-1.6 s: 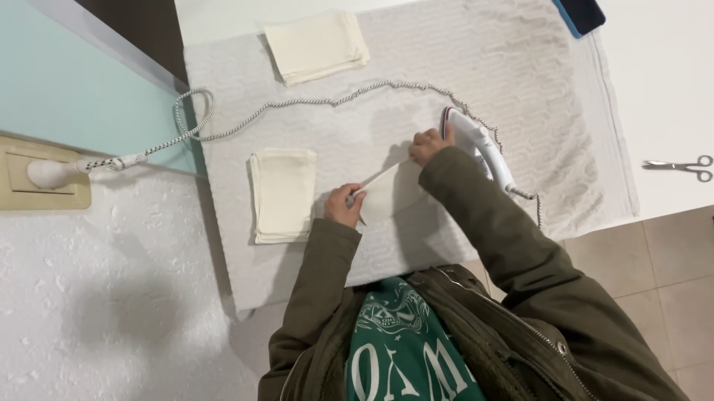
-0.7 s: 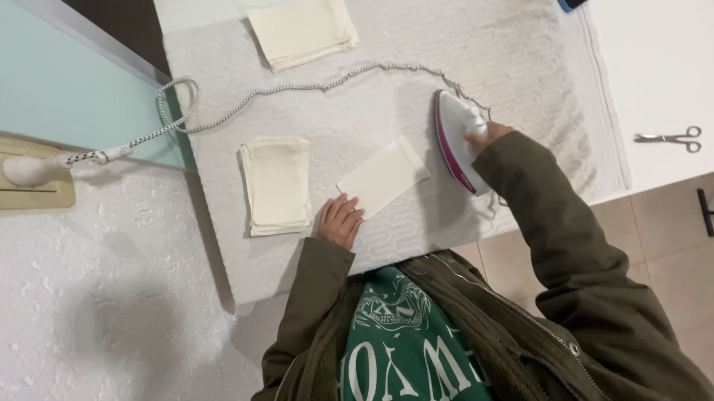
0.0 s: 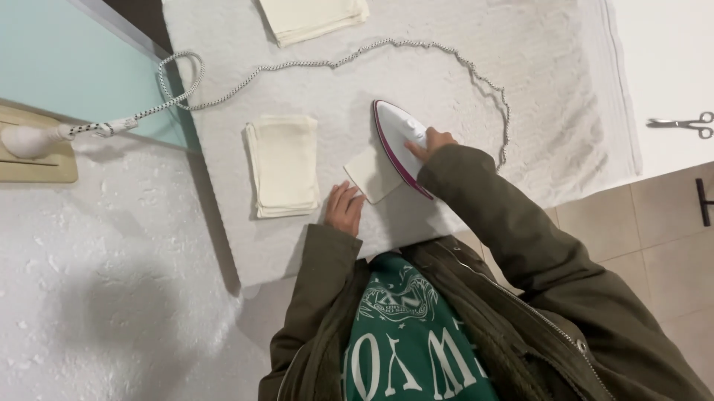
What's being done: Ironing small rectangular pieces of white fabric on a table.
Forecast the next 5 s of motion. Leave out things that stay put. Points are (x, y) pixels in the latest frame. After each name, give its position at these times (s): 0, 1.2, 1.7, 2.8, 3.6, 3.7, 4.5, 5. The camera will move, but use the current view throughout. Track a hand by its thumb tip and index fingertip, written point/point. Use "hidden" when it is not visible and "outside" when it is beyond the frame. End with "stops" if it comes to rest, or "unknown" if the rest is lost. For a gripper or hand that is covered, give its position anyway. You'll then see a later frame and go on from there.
white and magenta iron: (404, 143) (376, 166) (368, 159) (380, 157) (405, 142) (405, 143) (501, 97) (501, 97)
white rectangular fabric piece: (375, 173) (375, 173) (375, 173) (375, 173) (375, 173) (375, 173) (400, 167) (347, 94)
left hand: (360, 208)/(363, 200) (363, 209)/(360, 204) (363, 209)/(361, 205) (360, 205)/(362, 184) (360, 209)/(361, 181) (360, 209)/(360, 180) (353, 176)/(341, 172) (301, 100)/(291, 101)
right hand: (407, 149)/(427, 150) (375, 174)/(398, 168) (373, 173)/(397, 169) (384, 167)/(409, 165) (404, 146)/(427, 150) (406, 143)/(429, 146) (433, 122)/(441, 93) (379, 91)/(381, 82)

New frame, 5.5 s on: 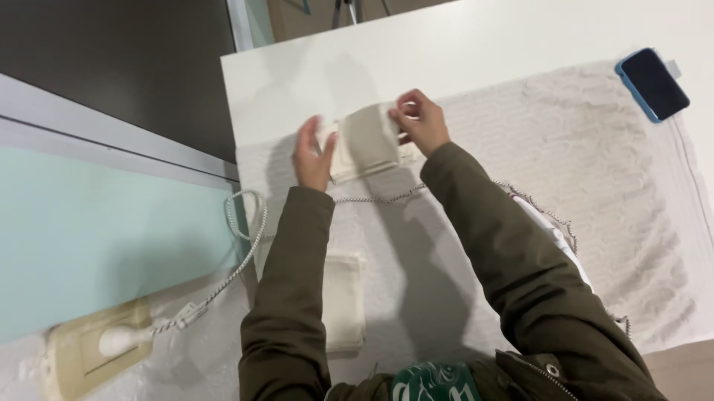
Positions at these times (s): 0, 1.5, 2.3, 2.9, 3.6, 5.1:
white and magenta iron: (554, 237) (554, 237) (554, 237) (513, 291) (455, 300) (420, 304)
white rectangular fabric piece: (366, 138) (364, 171) stops
white rectangular fabric piece: (343, 301) (323, 312) (412, 393) (435, 382) outside outside
left hand: (336, 141)/(319, 122) (336, 276)/(334, 262) (369, 339)/(364, 334) (403, 339)/(391, 318) (399, 338)/(386, 309) (398, 359)/(396, 351)
right hand: (392, 116)/(400, 112) (385, 241)/(389, 223) (437, 339)/(436, 319) (520, 300)/(535, 288) (453, 296)/(472, 291) (417, 310)/(437, 304)

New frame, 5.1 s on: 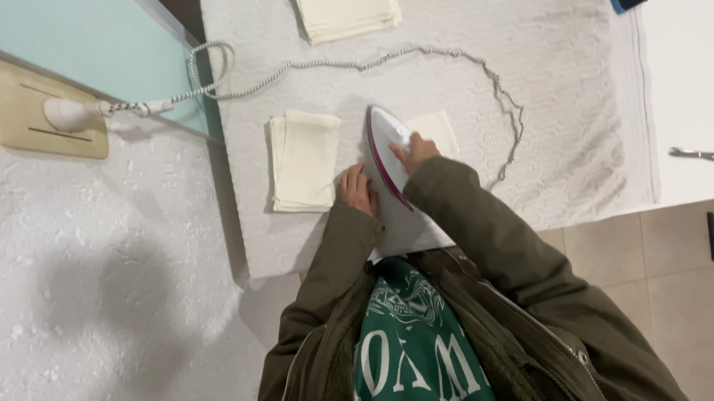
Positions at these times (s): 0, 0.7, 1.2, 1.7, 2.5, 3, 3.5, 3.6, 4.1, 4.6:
white and magenta iron: (392, 151) (387, 145) (387, 149) (396, 164) (398, 159) (400, 155) (403, 152) (403, 150) (408, 149) (418, 147)
left hand: (368, 191)/(367, 182) (365, 193)/(363, 182) (366, 189)/(360, 171) (363, 187)/(353, 162) (360, 186)/(352, 159) (357, 189)/(351, 159) (373, 169)/(362, 140) stops
right hand: (389, 148)/(409, 147) (385, 148)/(405, 150) (386, 152)/(406, 150) (389, 156)/(409, 153) (390, 151)/(412, 150) (392, 144)/(414, 146) (396, 142)/(419, 143) (397, 142)/(419, 142) (404, 138)/(425, 140) (410, 134)/(432, 137)

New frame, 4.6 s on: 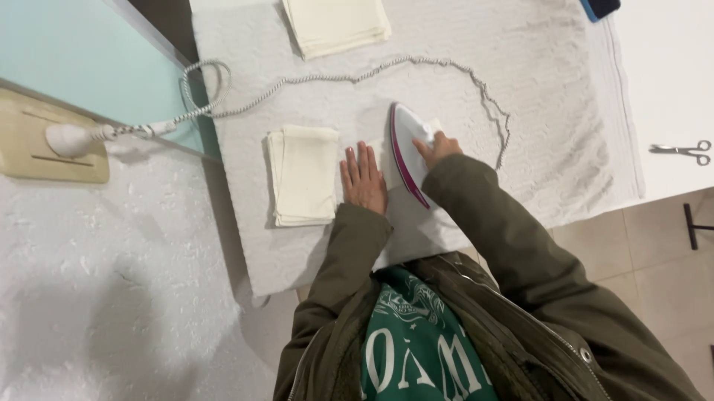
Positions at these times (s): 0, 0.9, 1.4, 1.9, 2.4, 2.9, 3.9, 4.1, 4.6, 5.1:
white and magenta iron: (415, 149) (419, 145) (424, 147) (431, 144) (432, 143) (432, 138) (439, 127) (441, 126) (446, 131) (449, 129)
left hand: (380, 174)/(367, 147) (392, 164)/(381, 137) (391, 164)/(381, 137) (391, 163)/(381, 137) (393, 161)/(384, 132) (407, 158)/(401, 129) (410, 156)/(409, 129) (411, 154)/(409, 129) (409, 155)/(407, 128) (409, 155)/(403, 126)
right hand: (410, 137)/(431, 140) (419, 136)/(440, 138) (424, 134)/(446, 138) (428, 131)/(448, 135) (431, 131)/(450, 135) (432, 128)/(450, 134) (442, 121)/(459, 130) (441, 121)/(461, 127) (447, 122)/(466, 129) (449, 123)/(469, 130)

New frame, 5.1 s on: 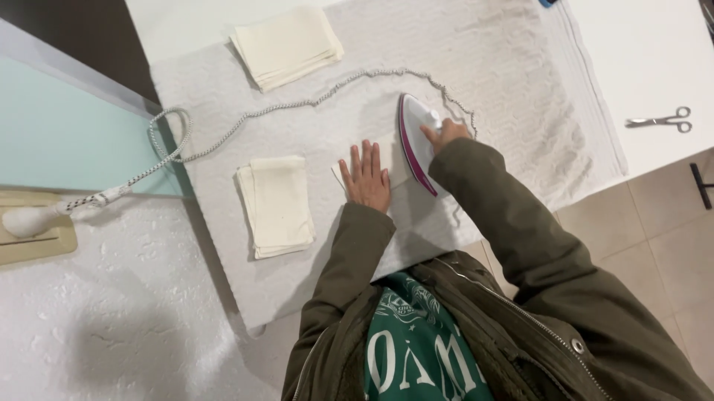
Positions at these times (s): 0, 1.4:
white and magenta iron: (422, 139) (473, 132)
left hand: (386, 171)/(374, 144) (359, 192)/(362, 184)
right hand: (422, 132)/(444, 135) (419, 142)/(418, 138)

